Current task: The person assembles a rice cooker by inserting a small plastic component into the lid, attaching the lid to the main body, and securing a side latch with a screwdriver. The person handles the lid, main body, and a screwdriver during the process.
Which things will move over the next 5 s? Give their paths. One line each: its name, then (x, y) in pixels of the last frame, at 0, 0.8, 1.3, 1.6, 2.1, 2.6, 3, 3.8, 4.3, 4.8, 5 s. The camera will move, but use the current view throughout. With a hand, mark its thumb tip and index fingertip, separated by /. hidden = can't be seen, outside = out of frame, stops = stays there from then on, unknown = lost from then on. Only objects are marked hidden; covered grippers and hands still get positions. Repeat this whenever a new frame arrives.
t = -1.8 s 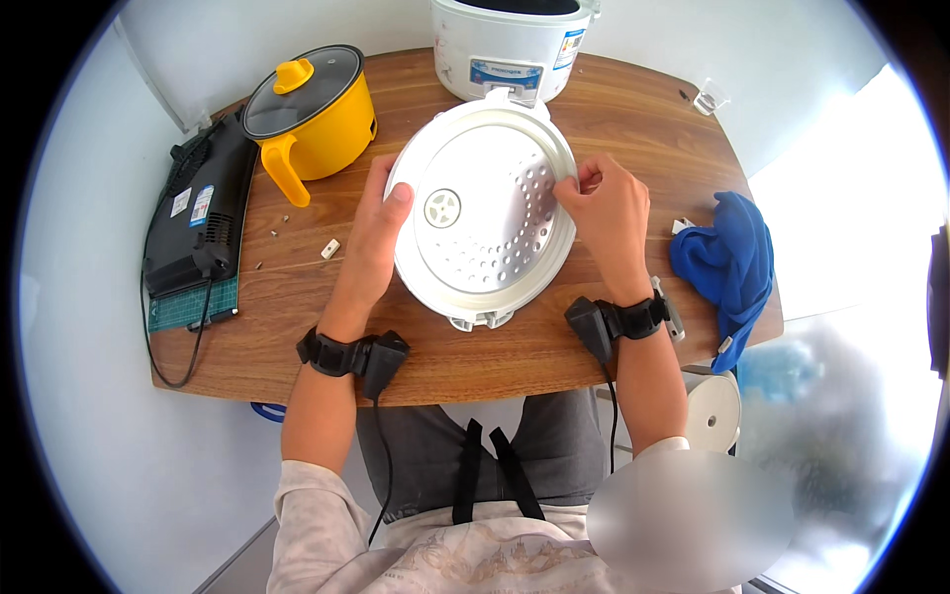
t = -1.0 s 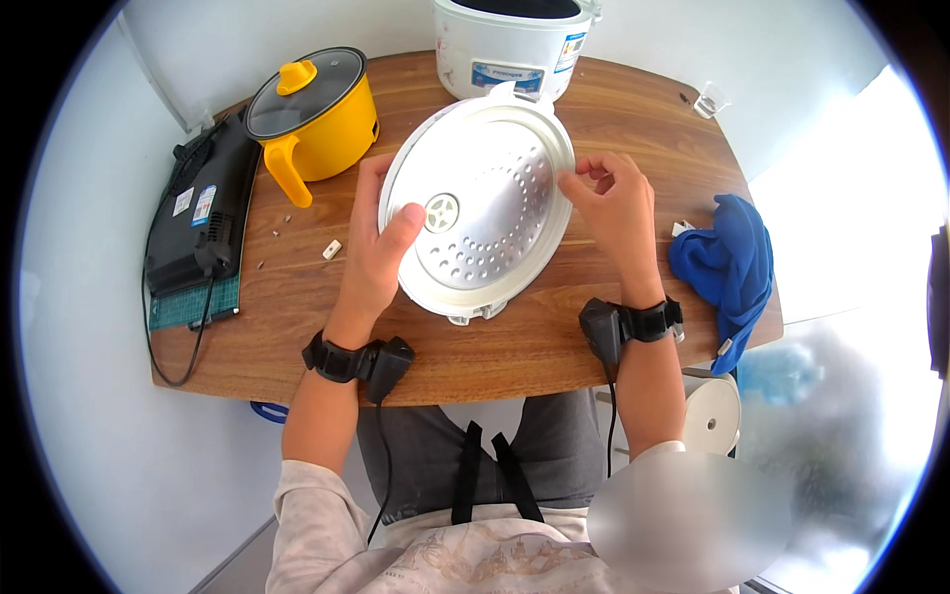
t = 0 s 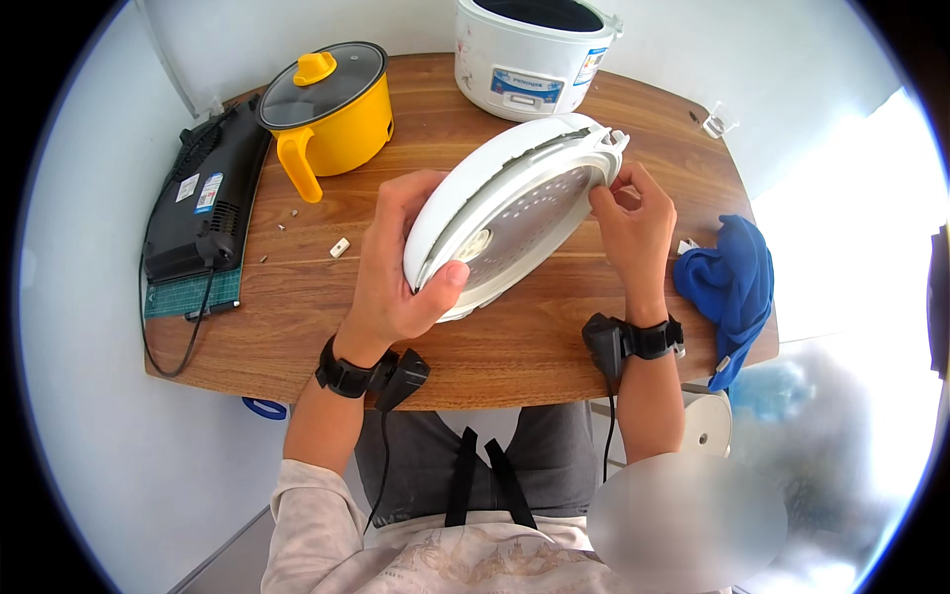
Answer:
white round rice cooker lid: (511, 214) (544, 219) (513, 200) (507, 207) (502, 213) (509, 189) (505, 179) (484, 157) (492, 191) (498, 202) (502, 192)
left hand: (467, 266)/(440, 174) (506, 290)/(511, 200) (496, 260)/(494, 177) (500, 257)/(493, 178) (481, 252)/(503, 195) (480, 231)/(482, 162) (440, 199)/(453, 151) (376, 163)/(401, 153) (379, 161)/(417, 157) (408, 172)/(434, 176) (432, 178)/(451, 173)
right hand: (595, 190)/(604, 189) (592, 185)/(595, 155) (526, 246)/(502, 182) (535, 241)/(488, 202) (515, 245)/(496, 211) (554, 207)/(549, 173) (547, 190)/(553, 138) (572, 198)/(553, 172) (604, 172)/(564, 185) stops

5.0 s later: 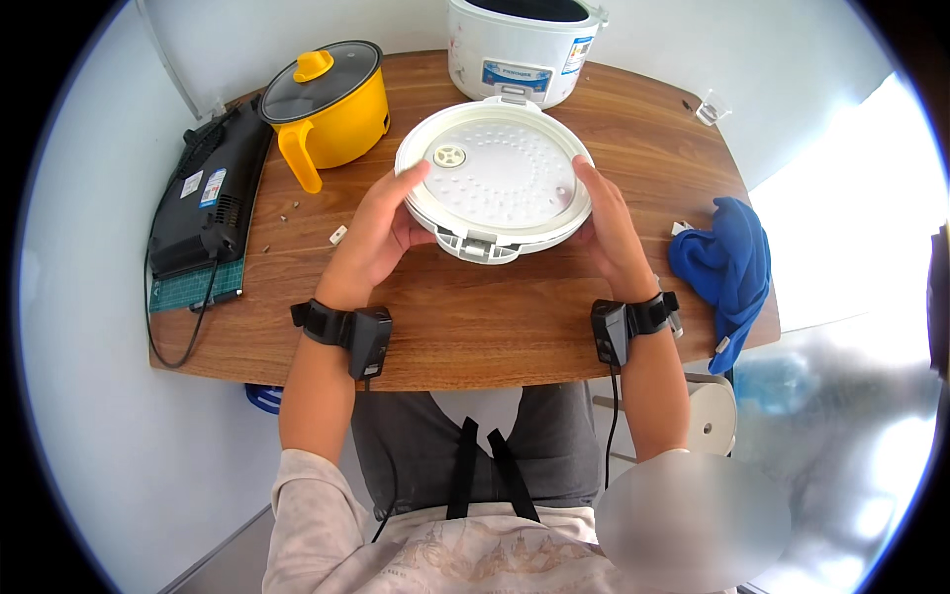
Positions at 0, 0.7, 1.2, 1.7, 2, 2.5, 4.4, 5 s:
white round rice cooker lid: (494, 177) (429, 227) (279, 307) (292, 295) (292, 279) (301, 286) (274, 295) (274, 295)
white rice cooker body: (521, 48) (521, 48) (521, 48) (521, 48) (521, 48) (515, 31) (561, 219) (523, 200)
left hand: (425, 164)/(445, 161) (336, 234)/(352, 207) (225, 359)/(238, 335) (241, 345)/(250, 317) (242, 332)/(243, 306) (238, 336)/(241, 320) (380, 331)/(353, 279) (461, 261)/(454, 226)
right hand: (585, 154)/(550, 169) (596, 153)/(570, 162) (560, 170)/(552, 180) (551, 182)/(546, 190) (551, 145)/(551, 137) (549, 47)/(550, 16) (585, 331)/(559, 315) (553, 307)/(540, 286)

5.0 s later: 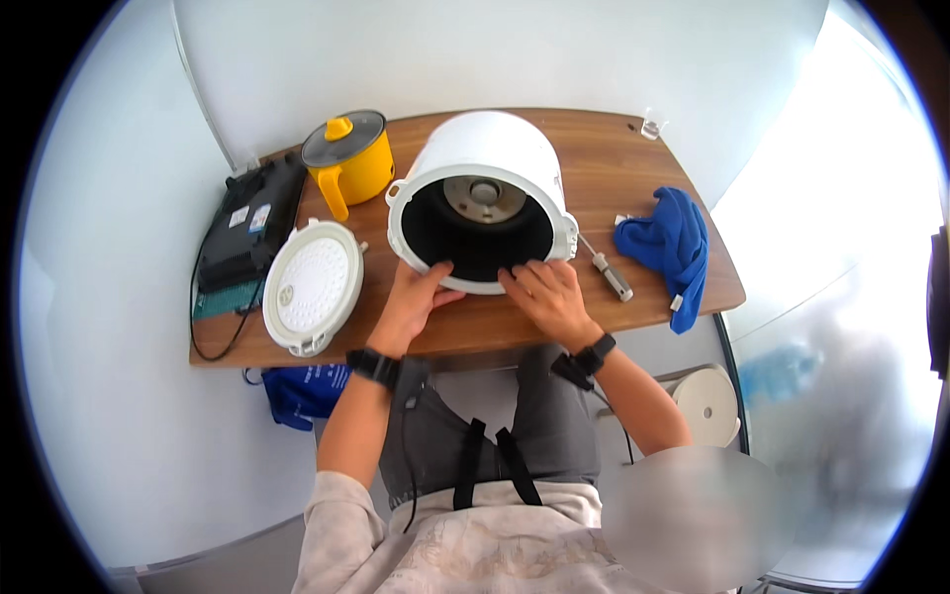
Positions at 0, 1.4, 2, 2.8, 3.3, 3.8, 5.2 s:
white rice cooker body: (481, 203) (461, 184) (442, 177) (504, 168) (473, 184) (477, 177) (505, 155)
left hand: (448, 259)/(443, 238) (418, 240)/(439, 247) (405, 233)/(440, 234) (503, 213)/(521, 212) (496, 196)/(519, 191) (494, 197)/(513, 190) (469, 217)/(450, 204)
right hand: (519, 285)/(506, 267) (572, 208)/(588, 184) (525, 217)/(535, 173) (563, 196)/(580, 149) (535, 203)/(551, 149) (553, 191)/(559, 144) (588, 215)/(600, 178)

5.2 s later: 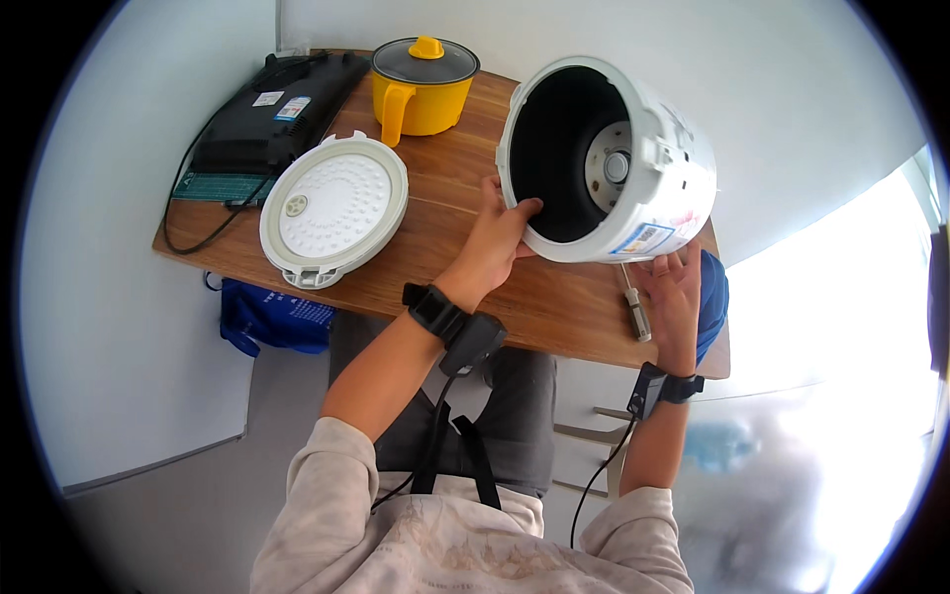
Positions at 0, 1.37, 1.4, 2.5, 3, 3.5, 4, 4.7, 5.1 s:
white rice cooker body: (606, 160) (574, 214) (574, 212) (547, 199) (566, 200) (556, 174) (530, 173) (525, 181) (539, 186)
left hand: (539, 202)/(517, 179) (496, 215)/(474, 153) (495, 210)/(473, 150) (504, 140)/(483, 105) (570, 258)/(554, 218) (590, 95)/(539, 104) (559, 74)/(521, 93) (541, 72)/(510, 92) (553, 80)/(515, 99)
right hand: (657, 252)/(671, 221) (546, 299)/(522, 296) (544, 299)/(520, 296) (525, 320)/(502, 300) (530, 343)/(513, 334) (560, 335)/(548, 310) (562, 324)/(557, 296) (554, 327)/(548, 297) (567, 290)/(580, 264)

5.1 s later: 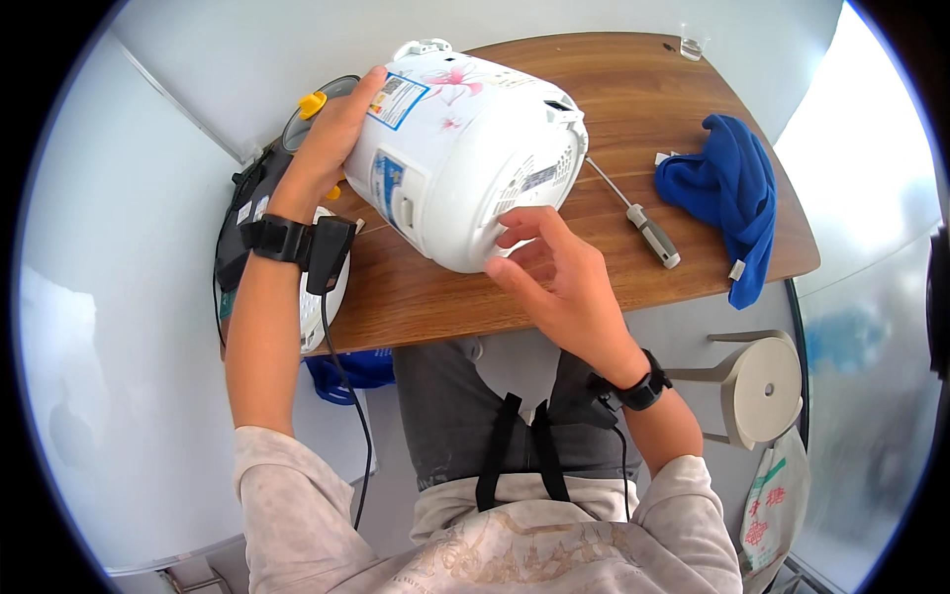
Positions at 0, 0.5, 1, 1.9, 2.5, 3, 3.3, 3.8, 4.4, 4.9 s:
white rice cooker body: (463, 157) (474, 150) (470, 161) (439, 170) (449, 175) stops
left hand: (379, 67)/(394, 95) (408, 58)/(418, 94) (370, 73)/(399, 102) (333, 100)/(362, 107) (348, 101)/(377, 114) (349, 99)/(379, 120) (351, 99)/(382, 122) (361, 92)/(361, 102) (366, 86)/(358, 114) (400, 88)/(360, 114)
right hand: (491, 266)/(509, 225) (499, 237)/(533, 223) (522, 265)/(530, 245) (539, 212)/(561, 156) (521, 186)/(534, 136) (509, 191)/(529, 142) (507, 194)/(530, 143) (509, 194)/(538, 139) (507, 209)/(532, 159) (514, 231)/(544, 186)

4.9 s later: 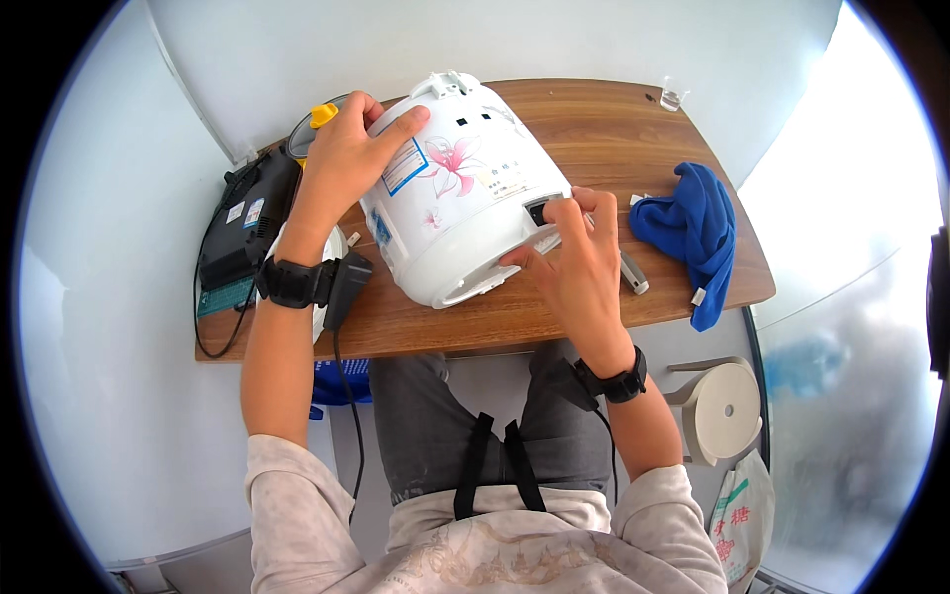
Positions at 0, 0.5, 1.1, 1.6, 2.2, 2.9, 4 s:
white rice cooker body: (463, 192) (461, 187) (463, 186) (454, 188) (481, 187) (539, 216) (529, 212)
left hand: (428, 114)/(381, 131) (419, 110)/(386, 120) (404, 106)/(385, 108) (390, 110)/(378, 116) (437, 119)/(408, 105) (559, 276)/(550, 234) (270, 315)/(282, 319)
right hand: (511, 252)/(543, 215) (508, 241)/(543, 200) (531, 219)/(536, 188) (521, 211)/(520, 178) (557, 259)/(569, 233) (587, 336)/(592, 317) (575, 338)/(573, 304)

